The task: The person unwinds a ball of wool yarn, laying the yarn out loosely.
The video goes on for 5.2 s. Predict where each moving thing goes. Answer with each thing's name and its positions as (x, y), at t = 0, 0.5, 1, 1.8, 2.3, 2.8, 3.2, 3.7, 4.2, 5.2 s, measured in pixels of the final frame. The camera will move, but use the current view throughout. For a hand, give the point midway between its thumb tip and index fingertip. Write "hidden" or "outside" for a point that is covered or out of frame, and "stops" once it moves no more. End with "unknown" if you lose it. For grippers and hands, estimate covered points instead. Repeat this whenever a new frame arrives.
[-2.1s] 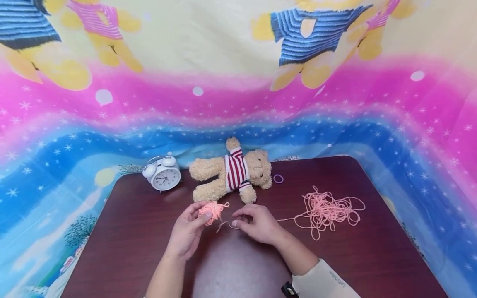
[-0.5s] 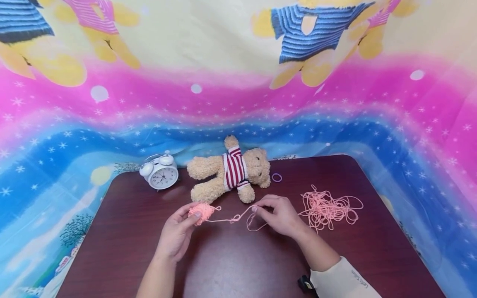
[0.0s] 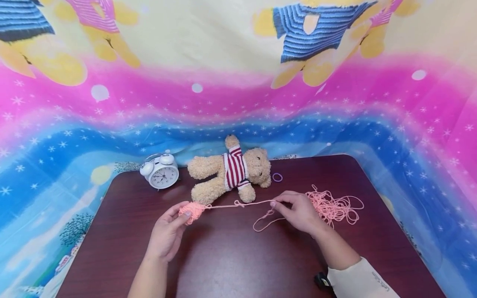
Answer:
pink yarn ball: (192, 212) (185, 211) (181, 213) (170, 212) (158, 214) (145, 214) (153, 215) (163, 213) (174, 212) (207, 210)
loose pink yarn: (328, 208) (327, 210) (318, 210) (323, 208) (323, 208) (323, 208) (323, 209) (319, 209) (318, 210) (328, 208)
left hand: (187, 207) (180, 206) (176, 207) (164, 207) (152, 208) (139, 209) (147, 209) (157, 209) (166, 206) (201, 205)
right hand: (267, 203) (292, 197) (314, 193) (348, 190) (361, 190) (363, 192) (342, 198) (327, 203) (316, 202) (263, 209)

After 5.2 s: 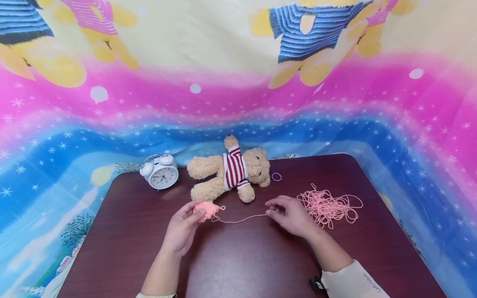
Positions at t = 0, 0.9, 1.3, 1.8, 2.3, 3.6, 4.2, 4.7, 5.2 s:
pink yarn ball: (206, 210) (225, 207) (225, 207) (219, 208) (211, 208) (179, 209) (169, 210) (159, 213) (153, 213)
left hand: (201, 205) (219, 203) (219, 203) (214, 204) (206, 205) (173, 205) (163, 205) (152, 207) (144, 207)
right hand: (262, 208) (228, 218) (229, 217) (239, 211) (257, 205) (322, 189) (355, 185) (363, 187) (368, 187)

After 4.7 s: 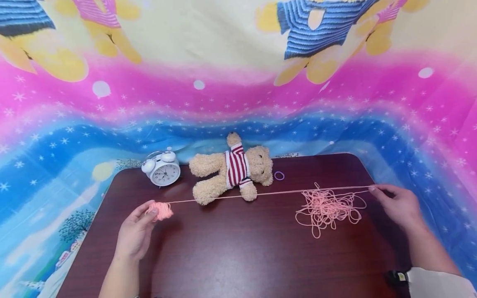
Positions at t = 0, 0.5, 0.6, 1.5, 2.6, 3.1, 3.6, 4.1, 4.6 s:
pink yarn ball: (161, 210) (154, 210) (153, 210) (134, 209) (170, 204) (186, 205) (204, 206) (215, 207) (215, 208)
left hand: (153, 204) (145, 205) (144, 205) (136, 205) (165, 200) (181, 202) (198, 202) (210, 204) (210, 204)
right hand: (368, 188) (373, 188) (373, 189) (371, 190) (306, 194) (275, 200) (249, 207) (227, 211) (225, 213)

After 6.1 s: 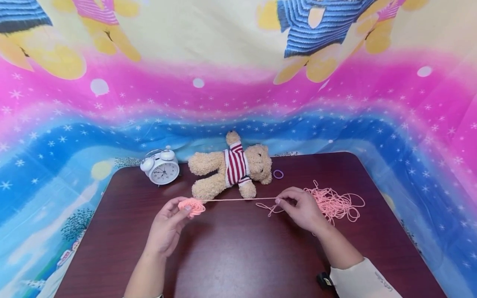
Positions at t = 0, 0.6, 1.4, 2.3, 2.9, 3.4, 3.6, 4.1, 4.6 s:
pink yarn ball: (192, 207) (184, 208) (175, 209) (169, 213) (153, 212) (141, 211) (134, 212) (142, 210) (158, 207)
loose pink yarn: (329, 204) (326, 207) (319, 206) (325, 205) (324, 205) stops
left hand: (186, 203) (179, 204) (169, 205) (162, 206) (154, 206) (140, 206) (134, 206) (140, 204) (156, 202)
right hand: (272, 199) (294, 196) (326, 195) (360, 189) (369, 188) (373, 188) (374, 190) (346, 196) (332, 194)

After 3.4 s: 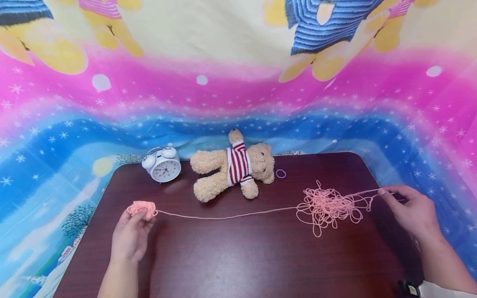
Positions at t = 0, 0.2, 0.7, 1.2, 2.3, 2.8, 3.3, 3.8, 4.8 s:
pink yarn ball: (142, 209) (136, 210) (143, 208) (159, 205) (190, 202) (201, 203) (215, 203) (222, 204) (207, 204)
left hand: (142, 204) (135, 204) (141, 202) (158, 201) (187, 194) (199, 198) (213, 199) (220, 200) (205, 201)
right hand: (378, 190) (379, 191) (350, 197) (335, 195) (288, 195) (262, 203) (234, 211) (228, 214) (254, 205)

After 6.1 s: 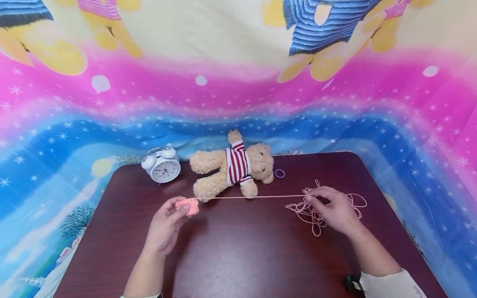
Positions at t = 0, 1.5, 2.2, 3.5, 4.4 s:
pink yarn ball: (188, 206) (167, 210) (153, 211) (142, 215) (154, 210)
left hand: (184, 202) (162, 205) (145, 206) (134, 206) (150, 204)
right hand: (304, 197) (361, 191) (373, 192) (362, 193) (336, 194)

